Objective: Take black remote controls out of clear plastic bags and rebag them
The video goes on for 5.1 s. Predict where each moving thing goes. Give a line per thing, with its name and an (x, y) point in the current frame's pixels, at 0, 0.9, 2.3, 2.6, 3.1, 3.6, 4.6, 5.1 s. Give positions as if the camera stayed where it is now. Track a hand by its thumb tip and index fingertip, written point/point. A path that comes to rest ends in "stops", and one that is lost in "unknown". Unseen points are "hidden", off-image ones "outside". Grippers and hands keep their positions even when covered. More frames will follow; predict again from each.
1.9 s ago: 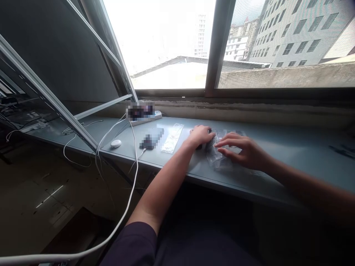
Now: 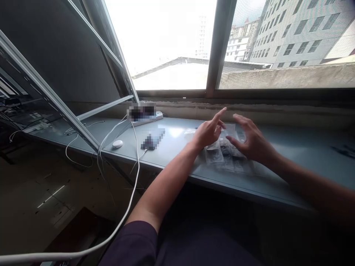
clear plastic bag: (206, 132) (230, 128) (219, 116) (218, 115) (218, 115) (218, 114) (216, 119) (215, 120)
left hand: (218, 128)/(225, 108) (228, 132)/(231, 129) (210, 110)/(213, 103) (210, 110)/(210, 101) (212, 111)/(214, 107) (226, 117)/(227, 117) (220, 117)/(221, 115) (228, 122)/(227, 120)
right hand: (227, 137)/(230, 116) (239, 129)/(233, 127) (237, 132)/(235, 132) (238, 131)/(238, 131) (239, 129)/(241, 130) (241, 129)/(246, 132) (228, 137)/(223, 130) (225, 141)/(219, 130)

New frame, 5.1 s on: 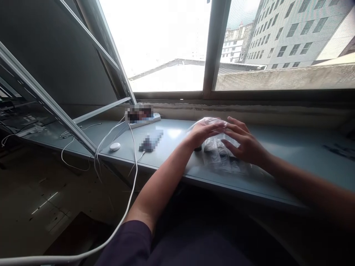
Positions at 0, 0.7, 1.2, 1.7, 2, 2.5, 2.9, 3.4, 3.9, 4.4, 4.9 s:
clear plastic bag: (211, 123) (208, 123) (205, 125) (207, 123) (185, 116) (186, 117) (189, 119) (188, 120) (186, 118) (191, 121) (192, 121)
black remote control: (198, 148) (198, 148) (198, 148) (198, 148) (198, 148) (195, 140) (189, 152) (212, 133) (230, 119) (240, 119) (236, 125)
left hand: (225, 123)/(224, 121) (201, 116)/(206, 116) (179, 115)/(190, 112) (197, 114)/(206, 111) (179, 115)/(183, 111) (184, 113)/(186, 111) (187, 114)/(188, 113) (186, 117)/(187, 116) (183, 114)/(183, 114) (191, 116)/(193, 116) (193, 117)/(194, 117)
right hand: (223, 142)/(216, 132) (222, 143)/(214, 134) (223, 145)/(213, 139) (220, 145)/(215, 127) (215, 148)/(208, 135) (196, 156)/(189, 142) (194, 167)/(183, 157) (232, 124)/(219, 129) (237, 122)/(241, 119) (244, 124)/(239, 119) (239, 123)/(235, 122)

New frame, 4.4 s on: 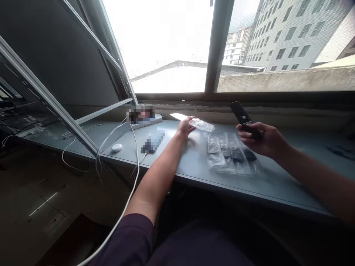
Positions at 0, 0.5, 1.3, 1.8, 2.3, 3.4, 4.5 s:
clear plastic bag: (193, 122) (194, 122) (194, 123) (194, 123) (194, 123) (190, 121) (203, 123)
black remote control: (245, 120) (242, 127) (241, 130) (240, 133) (242, 132) (232, 133) (228, 132)
left hand: (193, 117)/(195, 117) (195, 118)/(197, 118) (195, 118)/(197, 118) (194, 117)/(196, 117) (193, 117)/(196, 118) (187, 116)/(191, 115) (212, 123)/(213, 123)
right hand: (247, 125)/(243, 120) (242, 125)/(238, 123) (242, 124)/(233, 125) (238, 126)/(233, 128) (240, 125)/(232, 125) (230, 134)/(226, 132) (229, 136)/(225, 129)

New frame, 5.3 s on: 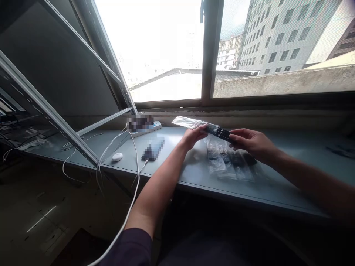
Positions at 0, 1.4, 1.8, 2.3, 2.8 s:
black remote control: (221, 133) (203, 128) (199, 126) (194, 124) (191, 129)
left hand: (208, 125)/(206, 126) (213, 127)/(211, 128) (221, 132)/(219, 134) (213, 132)/(215, 130) (205, 133)/(201, 134)
right hand: (227, 138)/(228, 135) (228, 136)/(224, 136) (226, 143)/(218, 143) (231, 134)/(225, 132) (230, 135)/(225, 135)

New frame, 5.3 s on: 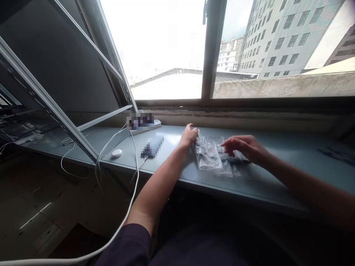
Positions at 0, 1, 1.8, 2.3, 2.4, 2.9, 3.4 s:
clear plastic bag: (194, 139) (197, 157) (197, 153) stops
black remote control: (194, 137) (198, 154) stops
left hand: (198, 129)/(196, 124) (214, 144)/(217, 143) (206, 137)/(210, 136) (216, 143)/(215, 139) (218, 149)/(216, 139) (218, 156)/(217, 140) (218, 144)/(216, 143)
right hand: (230, 141)/(222, 148) (222, 165)/(212, 145) (215, 157)/(208, 143) (218, 148)/(211, 141) (218, 152)/(211, 141) (218, 159)/(211, 141) (219, 148)/(213, 143)

